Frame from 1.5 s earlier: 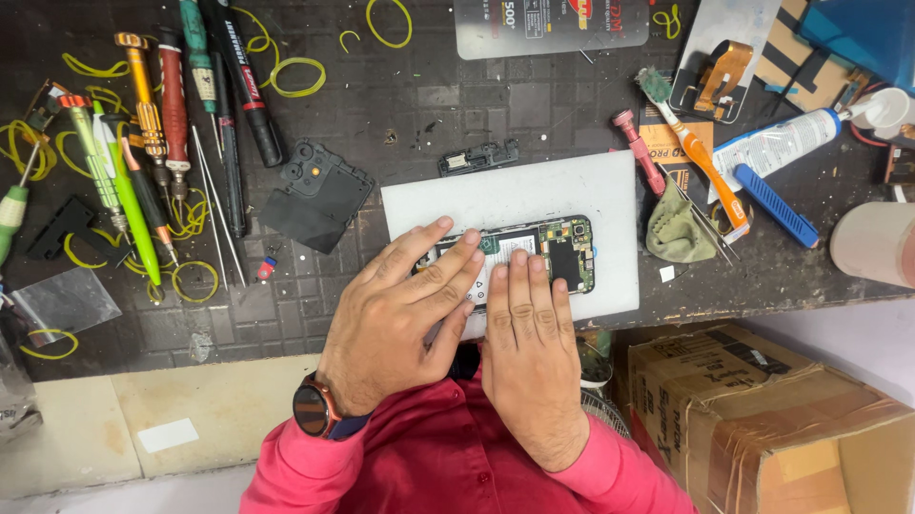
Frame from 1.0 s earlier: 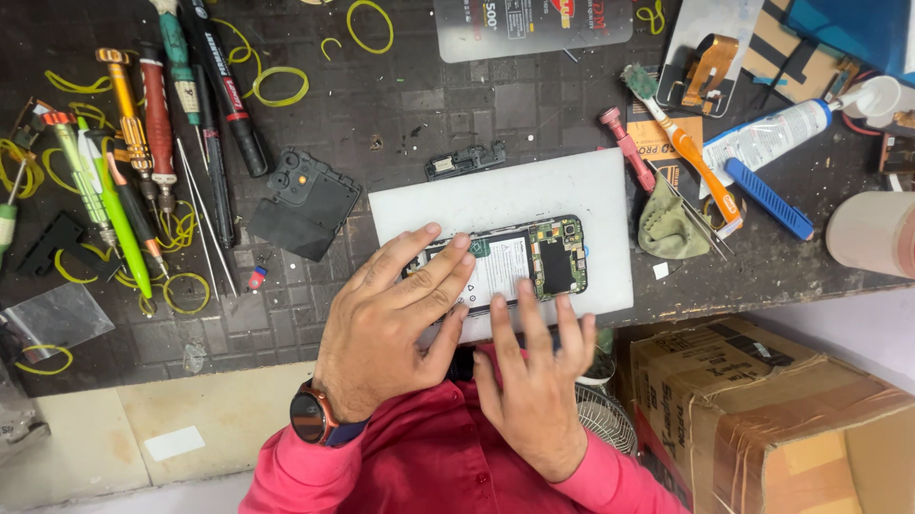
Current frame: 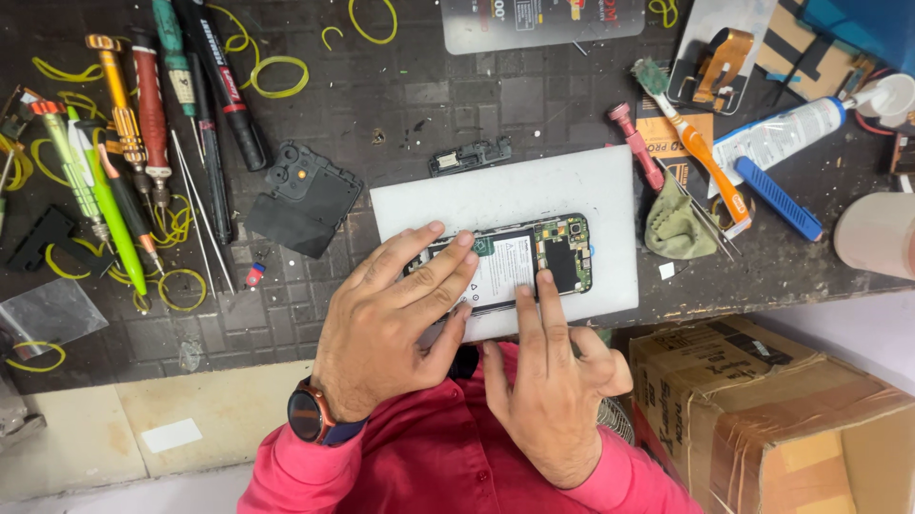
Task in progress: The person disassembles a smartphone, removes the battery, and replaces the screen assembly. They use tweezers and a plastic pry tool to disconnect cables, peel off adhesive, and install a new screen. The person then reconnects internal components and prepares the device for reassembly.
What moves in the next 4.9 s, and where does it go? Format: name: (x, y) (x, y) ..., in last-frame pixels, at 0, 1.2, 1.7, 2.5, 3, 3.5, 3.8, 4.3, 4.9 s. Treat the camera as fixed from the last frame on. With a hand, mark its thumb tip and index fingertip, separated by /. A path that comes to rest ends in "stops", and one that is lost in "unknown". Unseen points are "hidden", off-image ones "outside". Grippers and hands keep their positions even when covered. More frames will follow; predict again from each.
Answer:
right hand: (495, 344)/(526, 292) (498, 343)/(529, 293) (498, 344)/(525, 296) (504, 350)/(526, 290) (497, 335)/(544, 277) (508, 327)/(544, 276) (505, 321)/(543, 264) (516, 316)/(539, 259) (539, 326)/(557, 291)

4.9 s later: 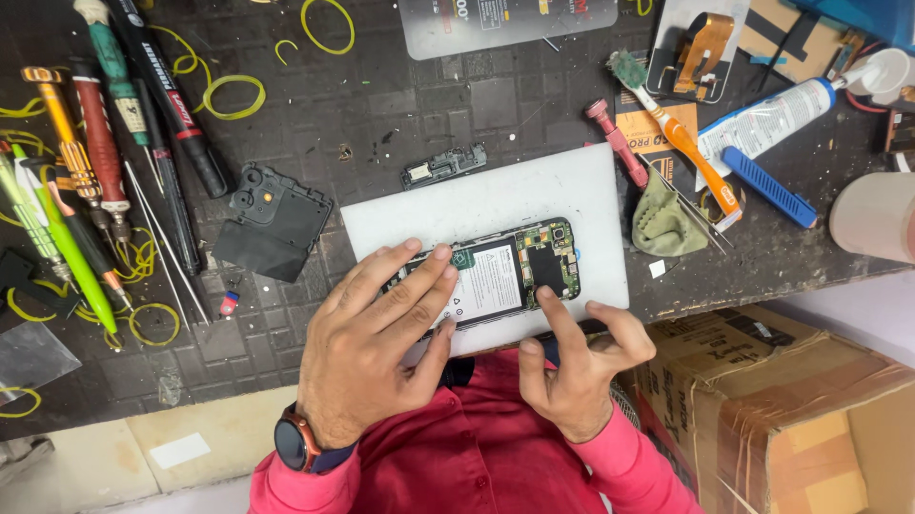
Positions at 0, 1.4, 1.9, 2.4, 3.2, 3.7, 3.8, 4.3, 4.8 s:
opened smartphone with exposed battery: (482, 278) (482, 278) (482, 278) (491, 286) (559, 381) (582, 420) (585, 424) (601, 440) (584, 419)
left hand: (443, 321)/(453, 272) (444, 319)/(454, 272) (452, 313)/(454, 265) (497, 323)/(473, 242) (535, 413)/(538, 366) (534, 438)/(548, 412) (536, 437)/(550, 415) (556, 457)/(563, 431) (558, 446)/(551, 411)
right hand: (531, 332)/(547, 296) (521, 335)/(534, 290) (526, 328)/(532, 288) (524, 331)/(600, 302) (620, 379)/(620, 310) (624, 431)/(635, 374) (626, 437)/(640, 378) (645, 451)/(668, 387) (634, 426)/(660, 363)

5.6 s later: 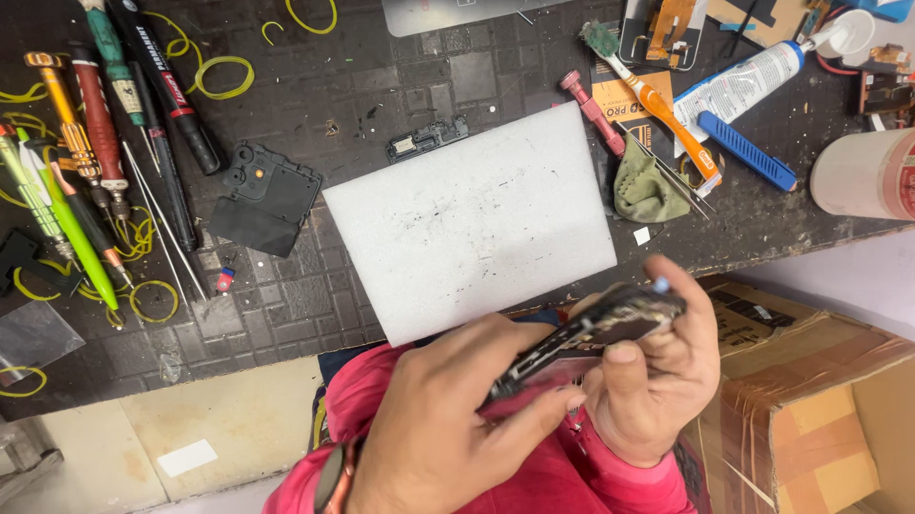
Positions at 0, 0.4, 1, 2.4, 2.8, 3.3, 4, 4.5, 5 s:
opened smartphone with exposed battery: (560, 360) (552, 351) (537, 356) (514, 367) (518, 377) (526, 381) (540, 372) stops
left hand: (567, 396)/(552, 339) (552, 402)/(571, 320) (538, 446)/(549, 295) (500, 419)/(550, 321) (531, 415)/(569, 344) (538, 432)/(555, 327) (542, 438)/(552, 302) (547, 443)/(545, 301) (550, 440)/(546, 299)
right hand: (617, 342)/(651, 274) (588, 323)/(646, 256) (557, 352)/(577, 322) (563, 439)/(611, 303) (557, 455)/(599, 306) (550, 400)/(598, 346) (561, 361)/(578, 339) (568, 363)/(581, 345) (553, 363)/(577, 346)

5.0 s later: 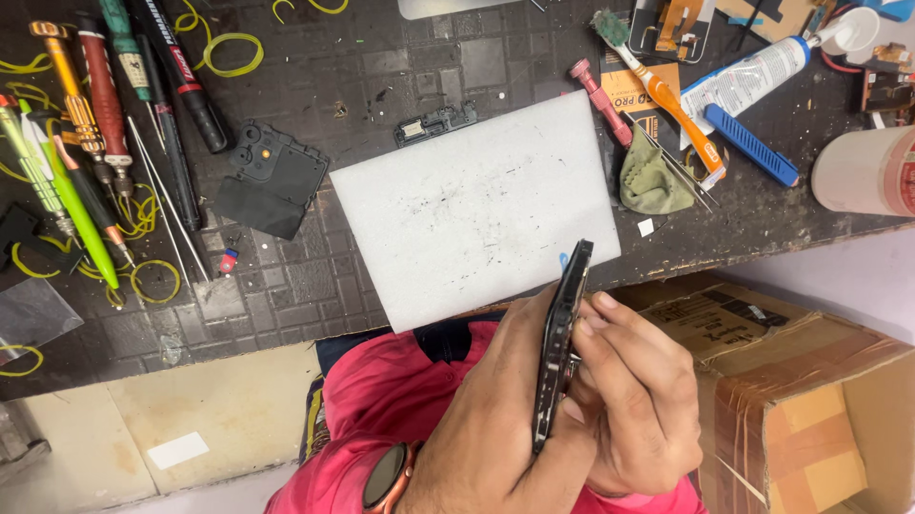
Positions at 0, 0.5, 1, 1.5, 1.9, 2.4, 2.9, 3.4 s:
opened smartphone with exposed battery: (559, 350) (560, 352) (549, 357) (544, 383) (519, 432) (518, 417) (505, 317) (492, 232)
left hand: (566, 414)/(562, 278) (564, 414)/(558, 280) (557, 406)/(581, 303) (560, 454)/(603, 324) (428, 377)/(530, 380) (451, 345)/(570, 318) (495, 305)/(505, 270) (452, 201)/(492, 161)
right hand: (564, 345)/(589, 326) (563, 341)/(593, 325) (617, 375)/(650, 311) (600, 406)/(587, 327) (587, 426)/(563, 344) (580, 413)/(539, 355) (563, 323)/(520, 271) (560, 272)/(497, 281)

